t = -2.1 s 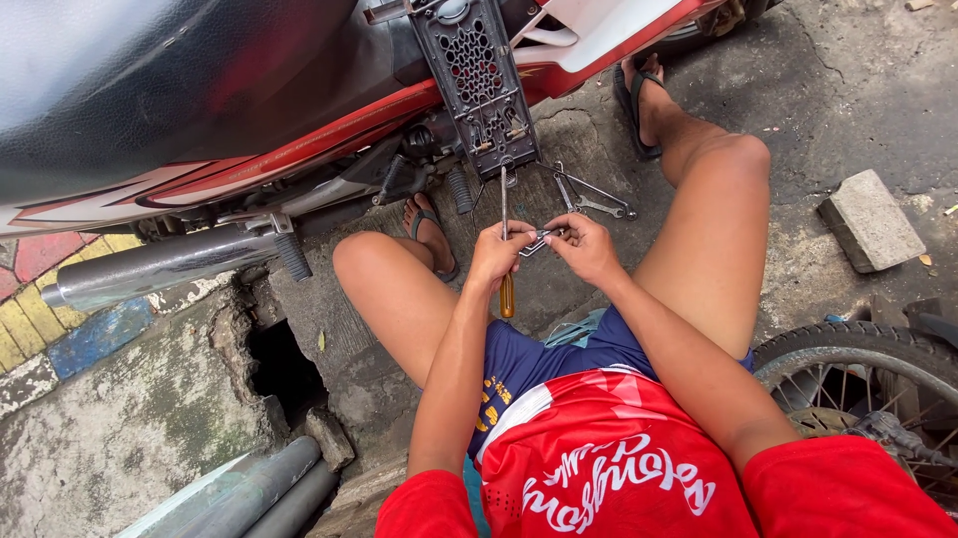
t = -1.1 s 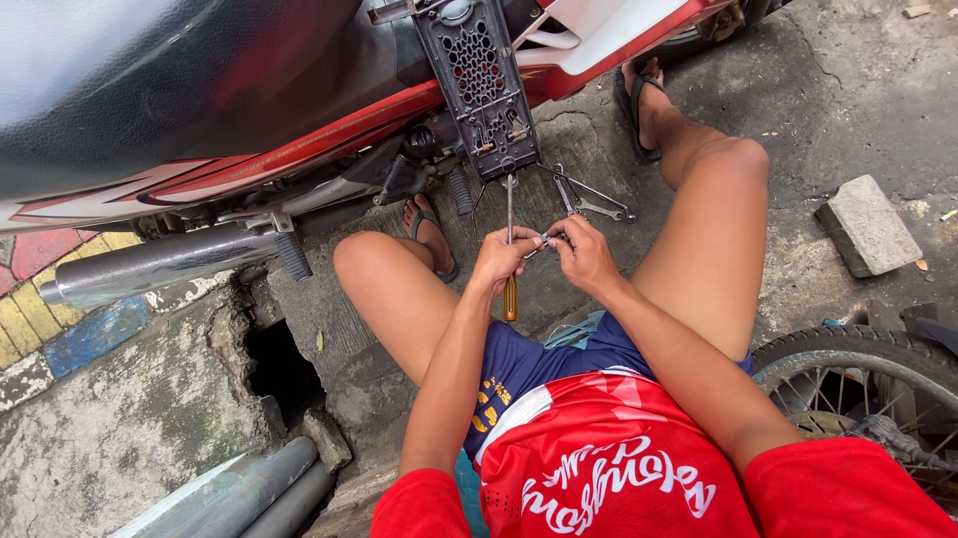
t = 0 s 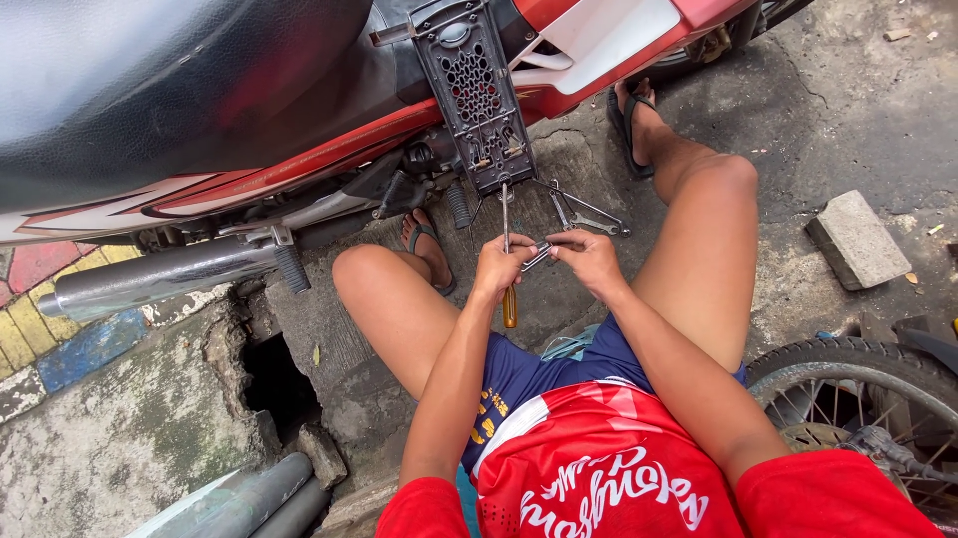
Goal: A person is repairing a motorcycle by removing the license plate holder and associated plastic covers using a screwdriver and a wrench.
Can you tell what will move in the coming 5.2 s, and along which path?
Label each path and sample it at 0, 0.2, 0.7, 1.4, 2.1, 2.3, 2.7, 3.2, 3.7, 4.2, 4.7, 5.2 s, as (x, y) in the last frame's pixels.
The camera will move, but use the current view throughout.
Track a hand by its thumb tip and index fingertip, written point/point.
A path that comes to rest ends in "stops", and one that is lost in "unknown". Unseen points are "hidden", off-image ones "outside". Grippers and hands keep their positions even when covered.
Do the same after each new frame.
screwdriver with amber handle: (506, 256) (506, 256) (509, 256) (510, 258) (516, 265) (517, 263) (495, 252) (460, 194) (452, 62) (454, 32) stops
small metal screw: (545, 248) (545, 247) (543, 249) (544, 253) (546, 260) (549, 261) (525, 237) (486, 166) (474, 24) outside stops
left hand: (534, 251)/(532, 243) (534, 251)/(532, 243) (535, 254)/(533, 245) (538, 257)/(537, 248) (544, 267)/(542, 261) (545, 269)/(544, 261) (526, 247)/(524, 238) (491, 173)/(485, 168) (475, 32)/(472, 34) (475, 8)/(469, 1) stops
right hand: (551, 251)/(548, 236) (552, 250)/(548, 233) (548, 248)/(546, 240) (548, 252)/(547, 243) (549, 258)/(548, 250) (552, 260)/(550, 251) (531, 236)/(528, 229) (491, 157)/(481, 152) (479, 15)/(472, 7) outside outside outside

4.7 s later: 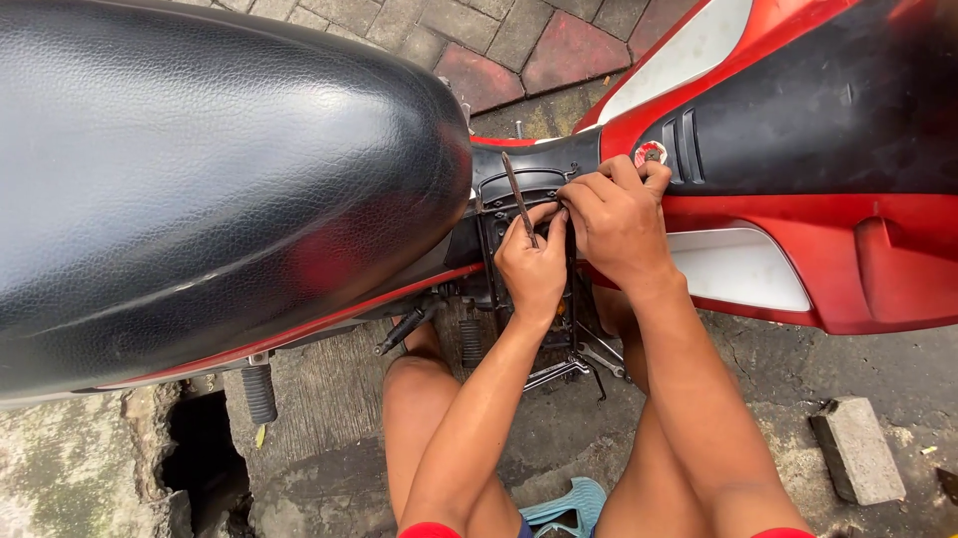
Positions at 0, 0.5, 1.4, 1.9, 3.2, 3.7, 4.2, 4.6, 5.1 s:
screwdriver with amber handle: (533, 241) (530, 241) (518, 235) (516, 231) (505, 233) stops
small metal screw: (563, 203) (558, 205) (540, 204) (537, 201) (532, 195) stops
left hand: (559, 215)/(552, 206) (557, 218)/(549, 208) (537, 215)/(535, 208) (535, 213)/(535, 208) (516, 217)/(519, 200) (522, 212)/(524, 195) (523, 204)/(525, 195) stops
right hand: (568, 194)/(564, 196) (563, 195)/(561, 197) (547, 194)/(548, 194) (544, 193)/(546, 196) (540, 189)/(541, 188) (539, 190)/(542, 187) (538, 191)/(540, 186) (548, 185)/(544, 183) (539, 312)/(539, 273)

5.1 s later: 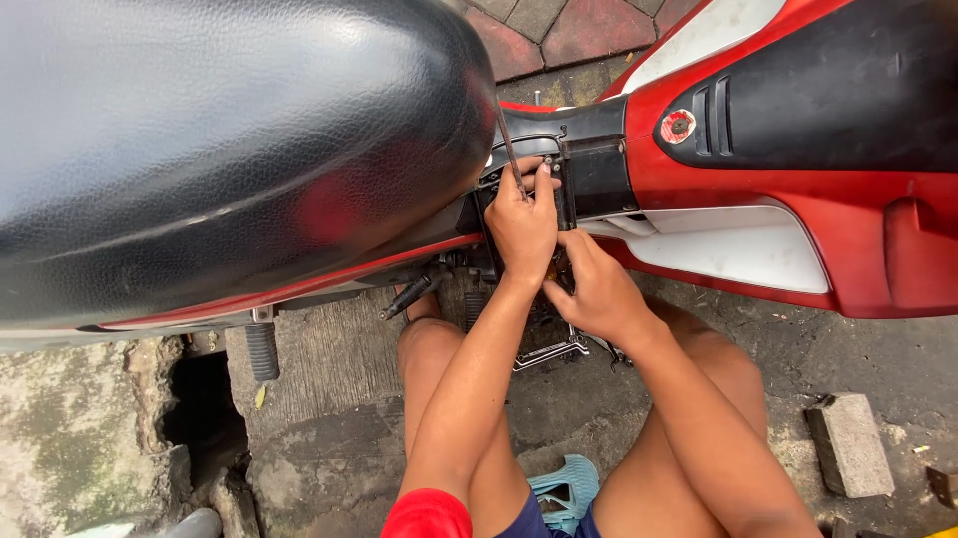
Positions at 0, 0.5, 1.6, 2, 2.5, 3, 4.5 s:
screwdriver with amber handle: (522, 193) (530, 216) (694, 209) (663, 201) (665, 193) (662, 196) (631, 197)
right hand: (549, 283)/(552, 242) (560, 293)/(558, 257) (763, 233)/(788, 213) (712, 218)/(739, 204) (714, 213)/(742, 202) (712, 211)/(739, 203) (649, 213)/(679, 194)

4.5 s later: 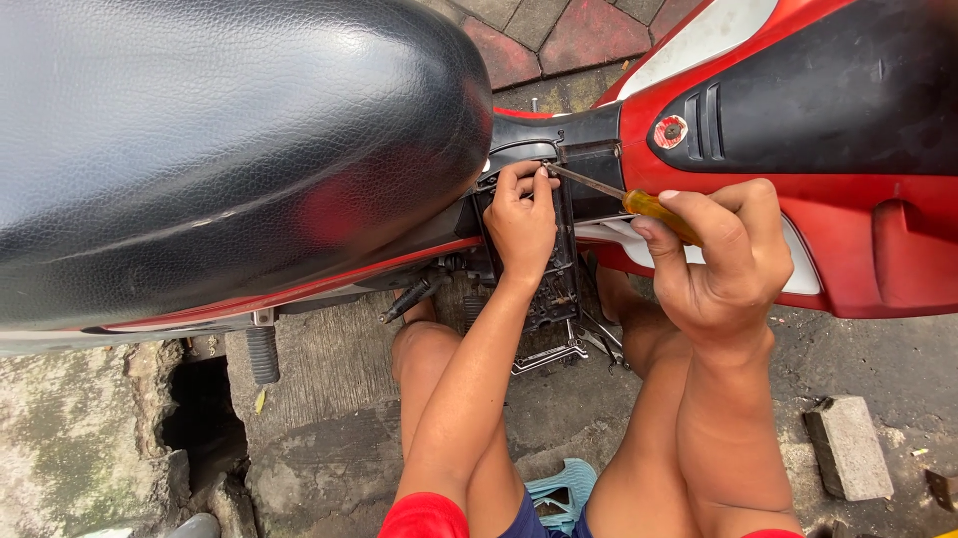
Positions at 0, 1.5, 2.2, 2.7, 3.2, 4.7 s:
screwdriver with amber handle: (626, 197) (605, 233) (593, 237) (607, 224) (600, 215) (612, 204)
left hand: (540, 172)/(541, 171) (490, 320)/(482, 299) (505, 332)/(488, 290) stops
right hand: (644, 213)/(672, 193) (603, 242)/(630, 227) (604, 255)/(620, 217) (616, 251)/(645, 193) (619, 223)/(653, 196) (632, 214)/(656, 187)

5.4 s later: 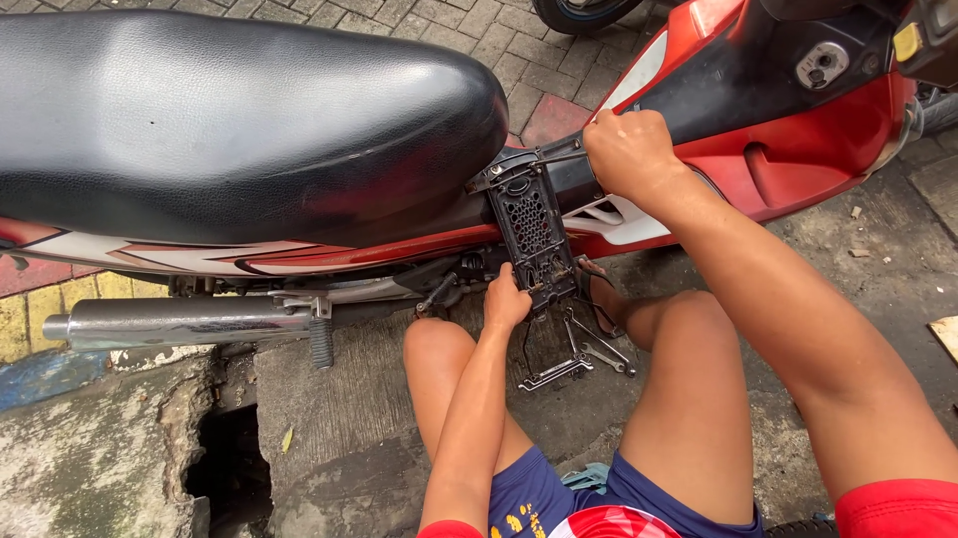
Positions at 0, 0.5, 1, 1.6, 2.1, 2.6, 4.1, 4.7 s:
right hand: (605, 149)/(606, 146) (620, 151)/(610, 146) (612, 148)/(607, 161) (613, 149)/(606, 162) (610, 145)/(609, 166) (595, 145)/(598, 148) (604, 130)/(600, 144) (618, 134)/(611, 149)

